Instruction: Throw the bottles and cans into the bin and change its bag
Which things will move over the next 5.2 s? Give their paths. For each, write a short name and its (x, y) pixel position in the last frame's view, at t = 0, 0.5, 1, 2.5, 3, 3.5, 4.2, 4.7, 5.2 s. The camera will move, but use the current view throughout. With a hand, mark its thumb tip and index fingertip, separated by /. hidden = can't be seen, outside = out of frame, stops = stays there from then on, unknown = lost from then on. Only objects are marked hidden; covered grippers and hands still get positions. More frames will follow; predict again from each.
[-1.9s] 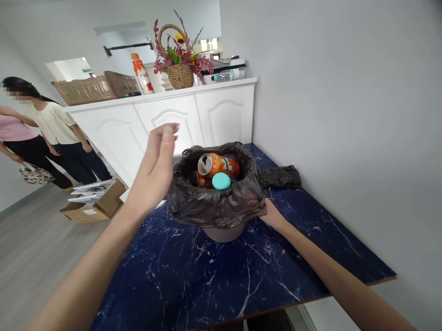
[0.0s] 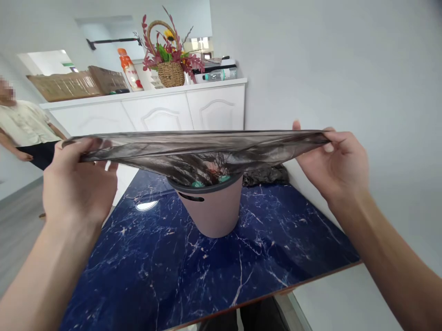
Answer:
black trash bag: (206, 154) (211, 172) (205, 170) (195, 158) (211, 159) (220, 172) (215, 171) (205, 174) (208, 177)
left hand: (102, 143)/(79, 147) (124, 165)/(111, 157) (138, 181)/(172, 172) (201, 138)/(202, 157) (220, 180)/(183, 123) (203, 165)/(210, 175) (206, 142)/(213, 177) (206, 150)/(199, 161) unknown
right hand: (322, 134)/(341, 147) (303, 146)/(321, 160) (284, 185)/(258, 182) (189, 192)/(191, 168) (198, 125)/(197, 149) (206, 158)/(218, 170) (231, 151)/(219, 154) (223, 166)/(220, 171) (224, 169)/(245, 176)

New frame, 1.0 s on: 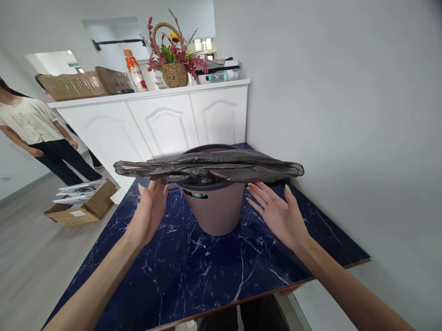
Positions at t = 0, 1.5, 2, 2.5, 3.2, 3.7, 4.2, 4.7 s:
black trash bag: (210, 168) (201, 155) (216, 158) (224, 170) (220, 169) (210, 172) (214, 174) (214, 176)
left hand: (146, 177)/(178, 169) (208, 136)/(208, 155) (225, 177)/(191, 123) (208, 163)/(215, 173) (213, 140)/(218, 174) (211, 148)/(204, 159) unknown
right hand: (286, 184)/(261, 181) (195, 188)/(198, 165) (205, 125)/(202, 147) (212, 155)/(223, 168) (235, 150)/(224, 153) (227, 164)/(224, 169) (230, 166)/(249, 173) (232, 161)/(249, 163)

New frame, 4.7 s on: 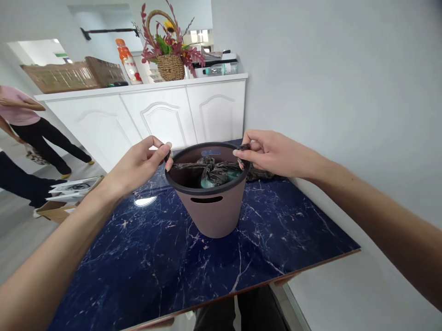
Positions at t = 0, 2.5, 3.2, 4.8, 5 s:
black trash bag: (211, 171) (301, 181) (286, 186) (281, 196) (281, 196)
left hand: (176, 145)/(166, 158) (167, 214)/(169, 222) (170, 215)/(171, 222) stops
right hand: (229, 155)/(246, 158) (332, 150)/(330, 157) (296, 172)/(305, 161) unknown

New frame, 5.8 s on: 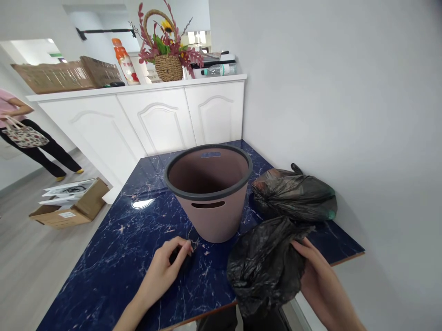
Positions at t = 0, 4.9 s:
black trash bag: (266, 265) (205, 187)
left hand: (191, 244)/(191, 254) (170, 158)/(176, 154)
right hand: (291, 241)/(288, 229) (218, 175)/(222, 177)

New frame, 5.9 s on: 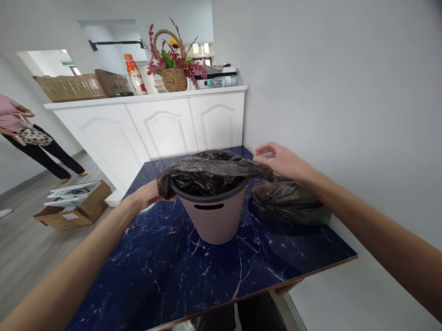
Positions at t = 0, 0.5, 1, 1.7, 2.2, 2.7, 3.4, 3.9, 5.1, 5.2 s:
mauve plastic bin with dark rim: (213, 206) (213, 206) (219, 223) (247, 171) (253, 168) stops
black trash bag: (211, 172) (214, 182) (212, 193) (251, 149) (261, 147) (264, 148) stops
left hand: (181, 178)/(179, 178) (173, 203)/(168, 203) (158, 209)/(156, 231) (169, 214)/(168, 229) (170, 214)/(169, 229) (177, 203)/(177, 216) (183, 211)/(180, 224) stops
right hand: (251, 162)/(253, 159) (258, 208)/(252, 214) (242, 203)/(236, 188) (247, 150)/(251, 146) (258, 150)/(259, 137) (222, 206)/(220, 205) (224, 206)/(224, 206) stops

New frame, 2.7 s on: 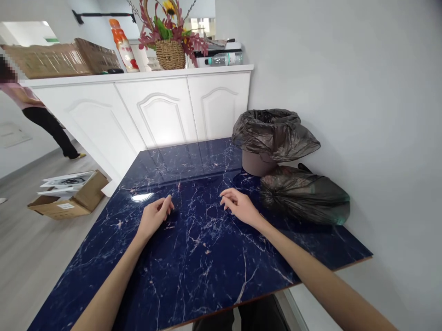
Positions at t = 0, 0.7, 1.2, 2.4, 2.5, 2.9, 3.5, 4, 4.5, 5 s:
black trash bag: (305, 196) (305, 196) (305, 196) (305, 196) (305, 196) (305, 196) (305, 196) (245, 197) (233, 199) (225, 198)
left hand: (173, 196)/(172, 210) (180, 205)/(176, 218) (180, 205)/(176, 219) (181, 206)/(175, 219) (181, 206)/(175, 219) (181, 206)/(176, 219) (181, 207)/(175, 220) (178, 206)/(174, 219) (187, 211)/(187, 215) (198, 216)/(198, 217)
right hand: (223, 199)/(221, 198) (225, 200)/(225, 199) (225, 200)/(225, 199) (226, 200)/(225, 200) (225, 200)/(225, 200) (233, 208)/(230, 208) (347, 197)/(345, 187) (285, 222)/(274, 216) (256, 217)/(252, 210) (238, 222)/(235, 225)

